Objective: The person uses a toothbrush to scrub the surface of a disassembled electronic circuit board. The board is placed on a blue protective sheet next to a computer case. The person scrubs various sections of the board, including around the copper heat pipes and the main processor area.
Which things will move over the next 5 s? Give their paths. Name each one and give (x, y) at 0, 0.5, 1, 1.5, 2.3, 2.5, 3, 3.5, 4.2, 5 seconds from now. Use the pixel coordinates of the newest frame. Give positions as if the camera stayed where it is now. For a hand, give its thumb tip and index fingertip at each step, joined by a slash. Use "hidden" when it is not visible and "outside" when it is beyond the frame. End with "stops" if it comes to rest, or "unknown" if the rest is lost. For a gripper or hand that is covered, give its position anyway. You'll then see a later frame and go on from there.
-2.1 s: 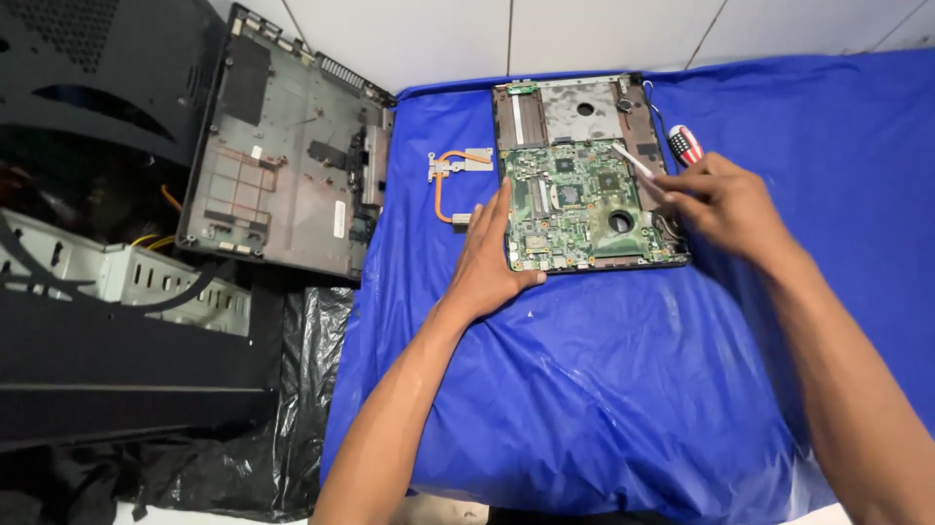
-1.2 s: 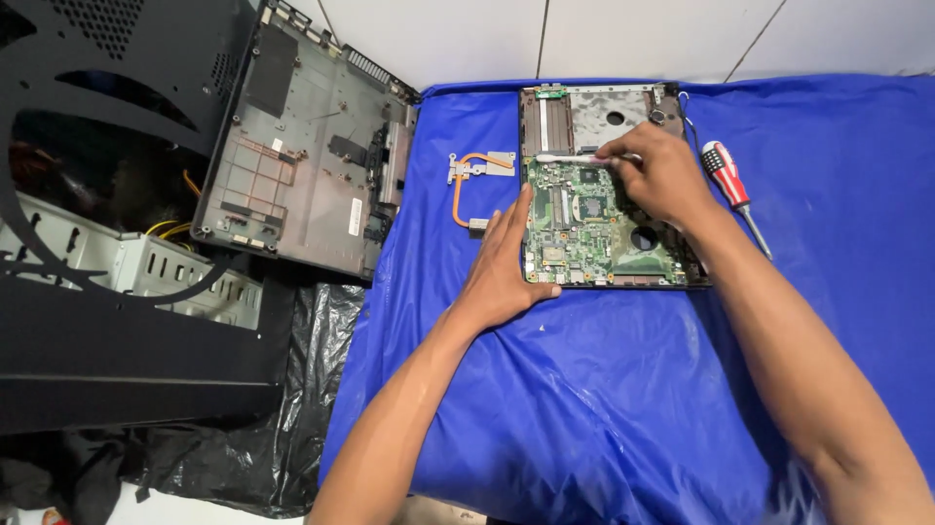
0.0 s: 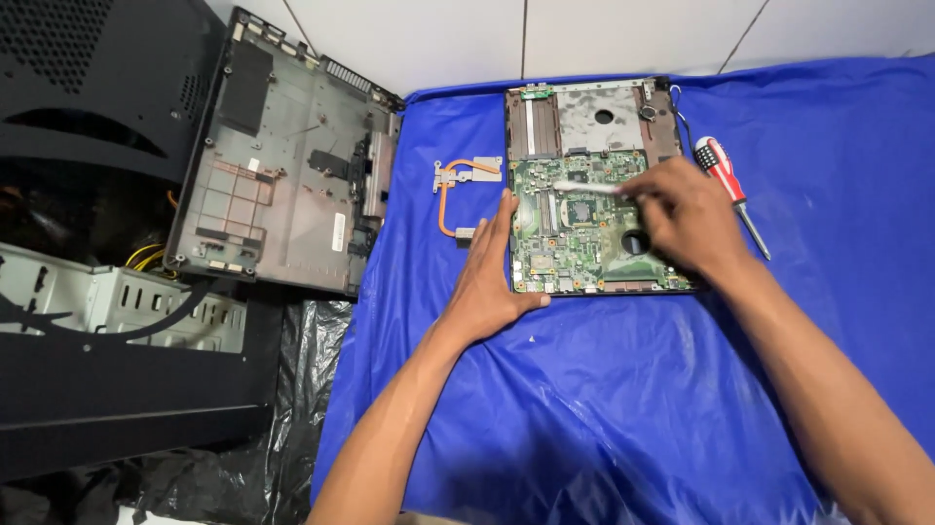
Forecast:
white and pink toothbrush: (606, 190) (637, 195) (625, 230) (645, 236) (625, 247) (630, 254) (637, 254) (631, 258) (620, 262) (634, 241)
right hand: (640, 199)/(624, 192) (678, 206)/(662, 200) (655, 233)/(649, 226) (682, 230)/(676, 224) (656, 241)/(656, 237) (666, 242)/(669, 237) (674, 236)/(676, 239) (660, 235)/(648, 213) (651, 237)/(642, 211) (662, 224)/(661, 210)

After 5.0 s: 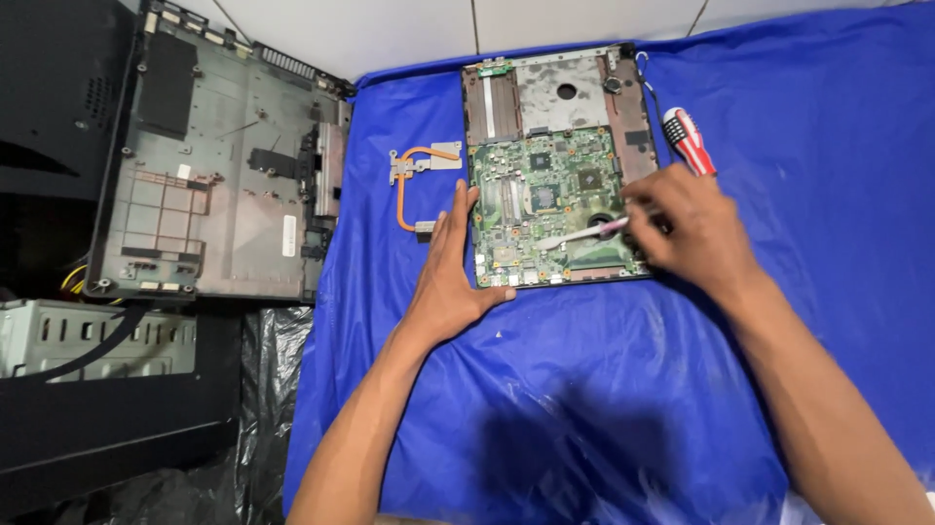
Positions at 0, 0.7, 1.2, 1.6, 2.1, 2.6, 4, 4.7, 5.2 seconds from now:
white and pink toothbrush: (599, 229) (608, 208) (634, 185) (670, 160) (609, 176) (591, 181) (613, 177) (659, 186) (637, 203)
right hand: (628, 210)/(625, 195) (637, 193)/(645, 192) (660, 179)/(675, 178) (702, 158)/(711, 162) (632, 199)/(639, 200) (587, 221)/(594, 212) (626, 223)/(625, 203) (685, 205)/(690, 200) (647, 235)/(655, 232)

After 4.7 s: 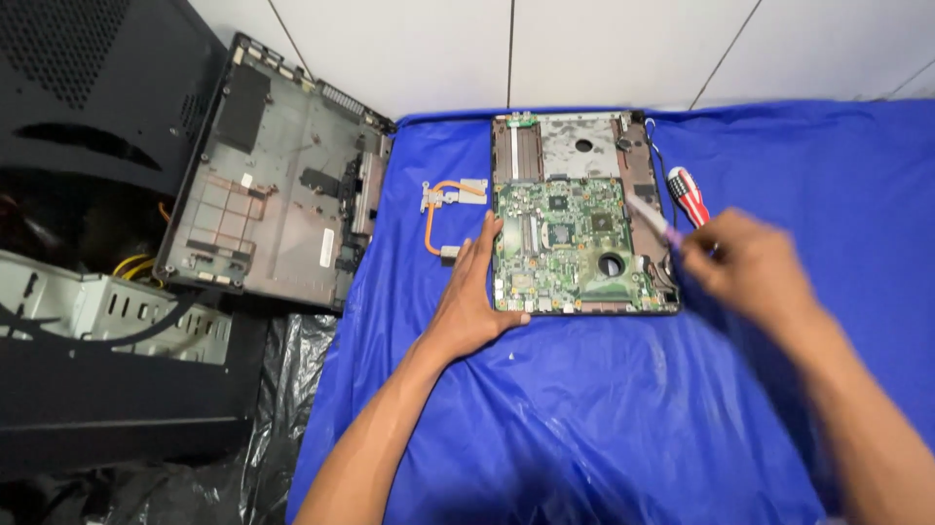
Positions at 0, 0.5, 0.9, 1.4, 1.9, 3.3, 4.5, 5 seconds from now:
white and pink toothbrush: (665, 229) (645, 242) (641, 248) (649, 228) (626, 216) (598, 212) (554, 268) (543, 294)
right hand: (688, 246)/(692, 243) (653, 271)/(661, 269) (641, 277)/(651, 277) (661, 264)/(663, 256) (643, 246)/(640, 232) (633, 221)/(626, 213) (575, 273)/(583, 274) (559, 293)/(571, 292)

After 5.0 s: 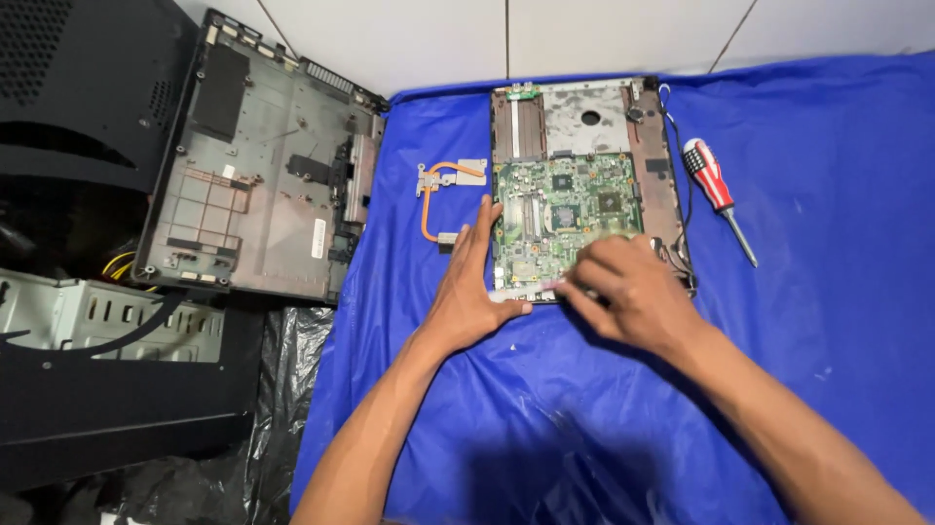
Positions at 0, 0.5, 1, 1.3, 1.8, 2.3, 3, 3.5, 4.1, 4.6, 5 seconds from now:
white and pink toothbrush: (544, 287) (576, 269) (563, 280) (577, 277) (606, 269) (589, 289) (628, 260) (718, 256) (686, 249) (679, 223) (668, 207)
left hand: (531, 311)/(485, 198) (532, 309)/(487, 196) (512, 313)/(493, 199) (509, 312)/(491, 199) (508, 312)/(489, 198) (507, 311)/(487, 198) (509, 309)/(487, 196) (507, 307)/(488, 196) (539, 312)/(511, 211) (540, 300)/(498, 209) (541, 301)/(499, 209)
right hand: (561, 286)/(574, 284) (598, 255)/(620, 257) (584, 257)/(601, 268) (599, 250)/(620, 262) (629, 223)/(654, 249) (600, 257)/(621, 287) (651, 211)/(681, 236) (731, 210)/(757, 232) (711, 201)/(739, 224) (709, 188)/(740, 211) (695, 192)/(715, 200)

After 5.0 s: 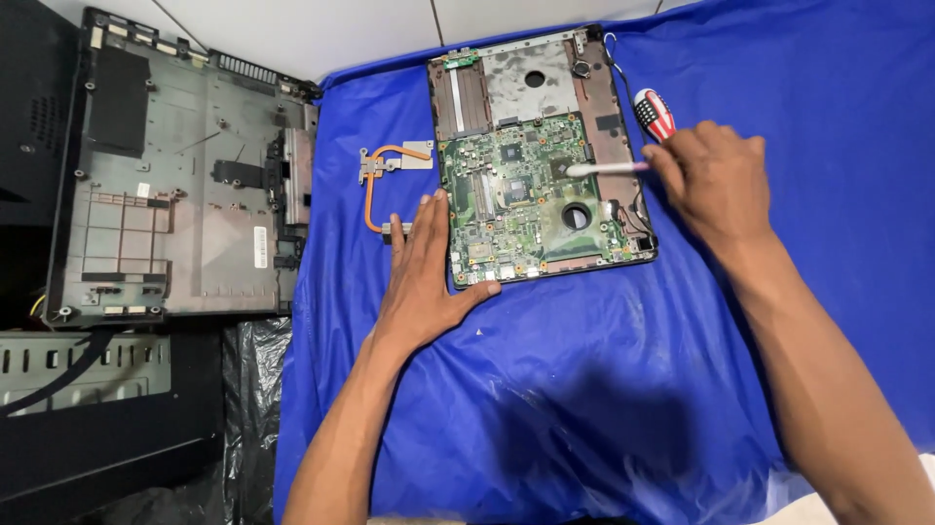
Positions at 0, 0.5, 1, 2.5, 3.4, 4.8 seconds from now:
white and pink toothbrush: (625, 168) (641, 146) (649, 134) (527, 255) (523, 261) (581, 201)
heat sink with copper heat pipe: (375, 184) (375, 184) (375, 184) (405, 273) (431, 271) (460, 221)
left hand: (500, 286)/(444, 194) (501, 285)/(444, 196) (489, 277)/(430, 189) (504, 273)/(451, 193) (521, 299)/(487, 214) (530, 242)/(507, 164)
right hand: (650, 149)/(673, 156) (671, 131)/(700, 150) (682, 117)/(711, 138) (543, 252)/(556, 235) (535, 254)/(548, 242) (599, 198)/(613, 191)

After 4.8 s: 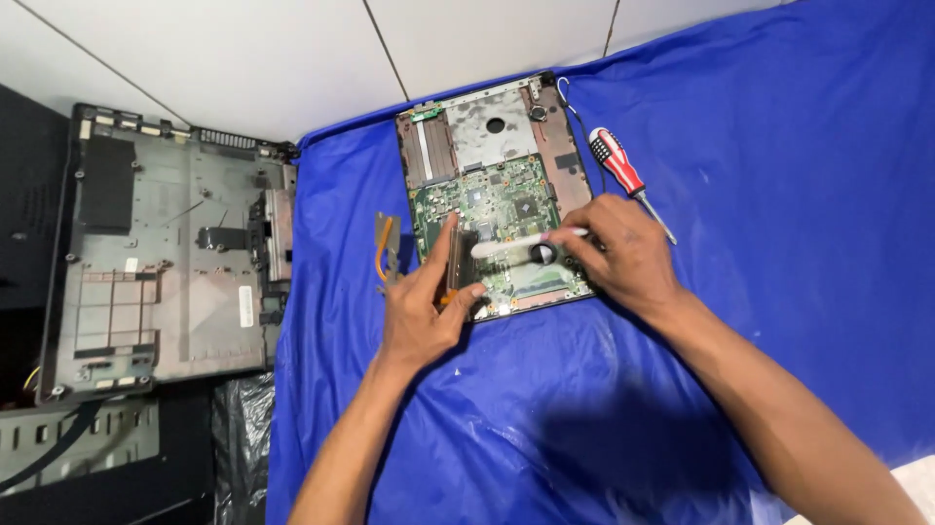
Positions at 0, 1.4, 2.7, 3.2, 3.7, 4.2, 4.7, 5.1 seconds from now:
white and pink toothbrush: (535, 239) (586, 219) (505, 244) (500, 248) (503, 244) (502, 249) (515, 229) (506, 264)
heat sink with copper heat pipe: (419, 268) (378, 286) (408, 277) (410, 276) (405, 277) (403, 280) (399, 279) (410, 282)
left hand: (485, 284)/(454, 216) (437, 272)/(390, 238) (474, 286)/(424, 231) (478, 289)/(431, 231) (467, 287)/(421, 232) (470, 287)/(422, 233) (468, 286)/(418, 229) (477, 290)/(433, 236)
right hand: (550, 235)/(565, 228) (597, 231)/(611, 213) (529, 236)/(526, 231) (524, 240)/(522, 233) (527, 238)/(524, 230) (527, 240)/(524, 232) (545, 223)/(542, 216) (530, 249)/(528, 247)

